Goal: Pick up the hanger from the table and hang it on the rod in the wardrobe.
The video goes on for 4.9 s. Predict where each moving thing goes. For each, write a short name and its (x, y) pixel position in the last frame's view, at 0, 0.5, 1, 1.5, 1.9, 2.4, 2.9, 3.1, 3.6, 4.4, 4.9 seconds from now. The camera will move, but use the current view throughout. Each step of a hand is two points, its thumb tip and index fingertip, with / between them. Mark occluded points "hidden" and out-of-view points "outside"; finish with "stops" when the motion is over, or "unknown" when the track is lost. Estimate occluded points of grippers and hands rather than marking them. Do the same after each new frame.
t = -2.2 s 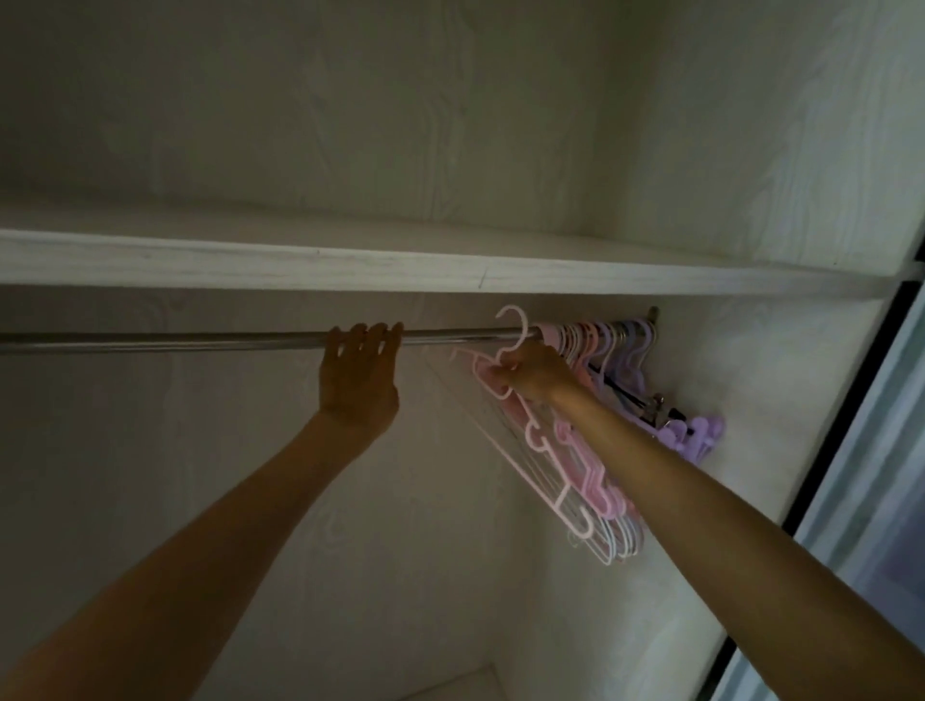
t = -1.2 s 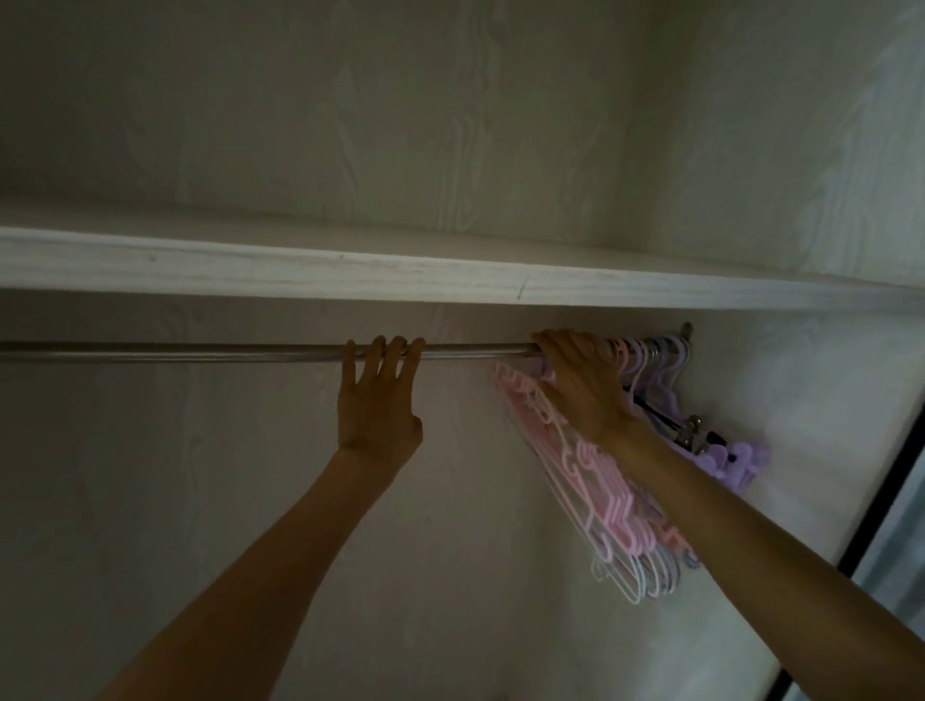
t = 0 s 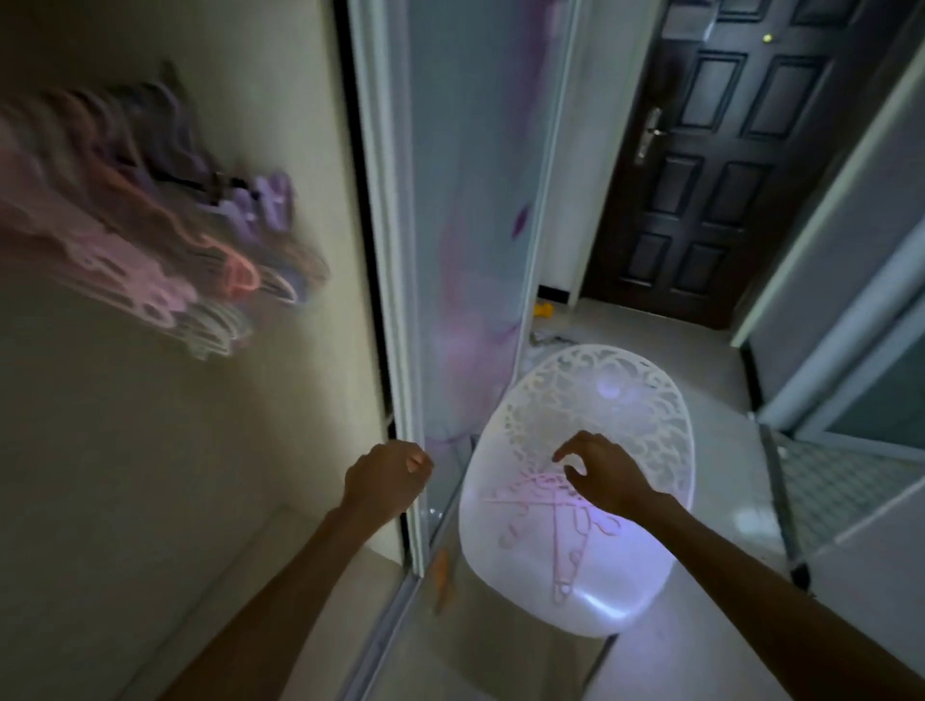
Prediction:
pink plastic hanger: (568, 535) (568, 535) (568, 535) (584, 531) (606, 534) (604, 539) (609, 539) (610, 498) (628, 477) (642, 474) (587, 478)
pink plastic hanger: (538, 491) (538, 491) (538, 491) (548, 506) (528, 488) (509, 488) (515, 528) (507, 513) (505, 494) (530, 474) (469, 507)
left hand: (429, 462)/(426, 465) (544, 477)/(544, 478) (510, 489)/(500, 473) (524, 516)/(513, 506) (518, 479)/(510, 488) (498, 484)/(491, 492) (502, 522)/(500, 523) (506, 499)/(497, 503) (511, 488)/(497, 483) (529, 457)/(524, 466) (469, 499)/(478, 512)
right hand: (567, 466)/(555, 459) (666, 499)/(656, 495) (576, 518)/(597, 520) (568, 528)/(609, 514) (586, 528)/(624, 511) (582, 531)/(619, 526) (583, 532)/(620, 517) (591, 500)/(610, 469) (613, 484)/(621, 459) (661, 489)/(629, 439) (618, 504)/(567, 434)

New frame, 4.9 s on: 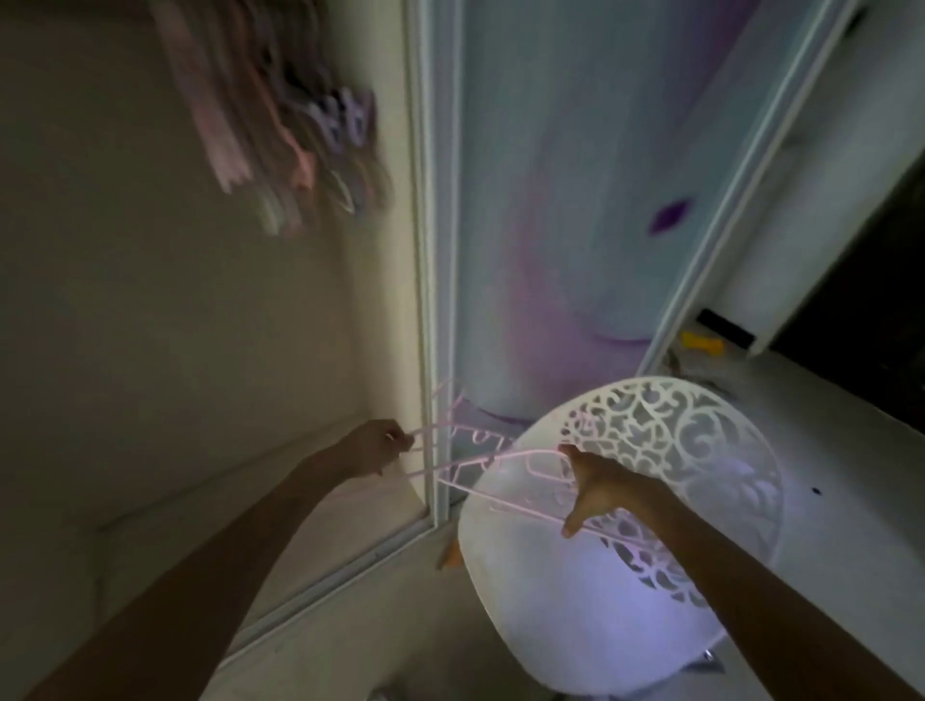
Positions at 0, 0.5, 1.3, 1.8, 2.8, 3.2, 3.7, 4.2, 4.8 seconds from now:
pink plastic hanger: (556, 496) (283, 385) (120, 101) (168, 129) (111, 89) (117, 94) hidden hidden hidden
pink plastic hanger: (412, 451) outside outside outside outside (3, 194) (138, 125) (126, 111) (194, 123)
left hand: (406, 439)/(399, 452) (31, 374)/(4, 391) outside outside outside outside outside outside outside
right hand: (561, 534)/(558, 441) (277, 350)/(275, 368) (59, 16)/(66, 20) (117, 66)/(114, 58) outside (18, 185)/(22, 199) (103, 73)/(122, 76) (66, 24)/outside (172, 61)/outside

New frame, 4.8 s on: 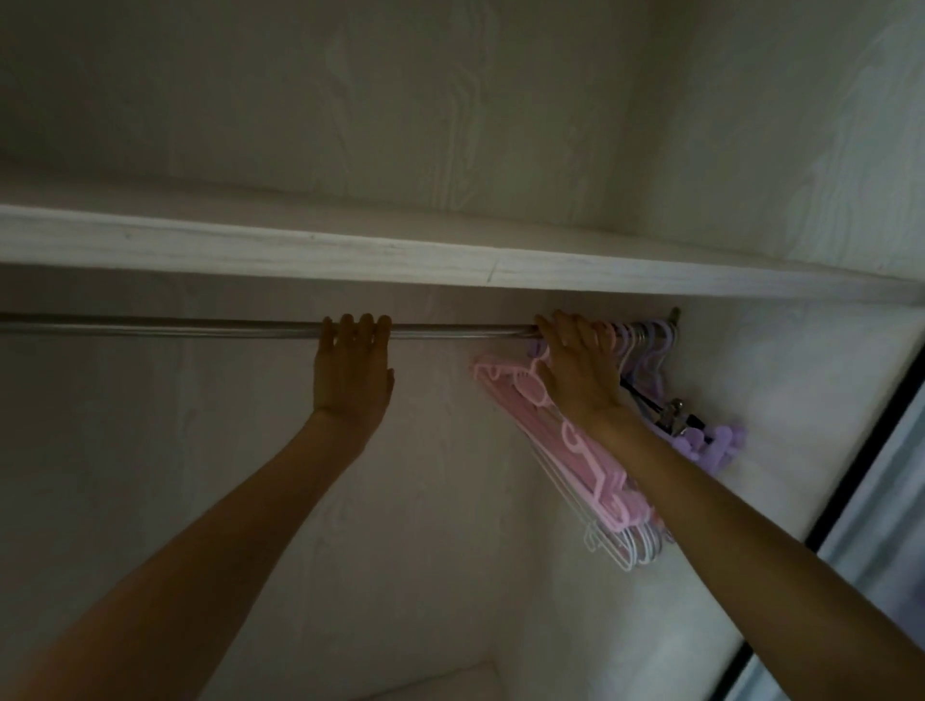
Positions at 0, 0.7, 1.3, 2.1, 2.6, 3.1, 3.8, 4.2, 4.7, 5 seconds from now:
pink plastic hanger: hidden hidden outside outside outside outside outside outside outside (539, 582)
left hand: (393, 361)/(381, 306) outside outside outside outside outside outside outside (539, 691)/(559, 691) (397, 435)/(409, 393)
right hand: (544, 372)/(546, 324) outside outside outside outside outside outside outside (582, 669)/outside (516, 479)/(539, 521)

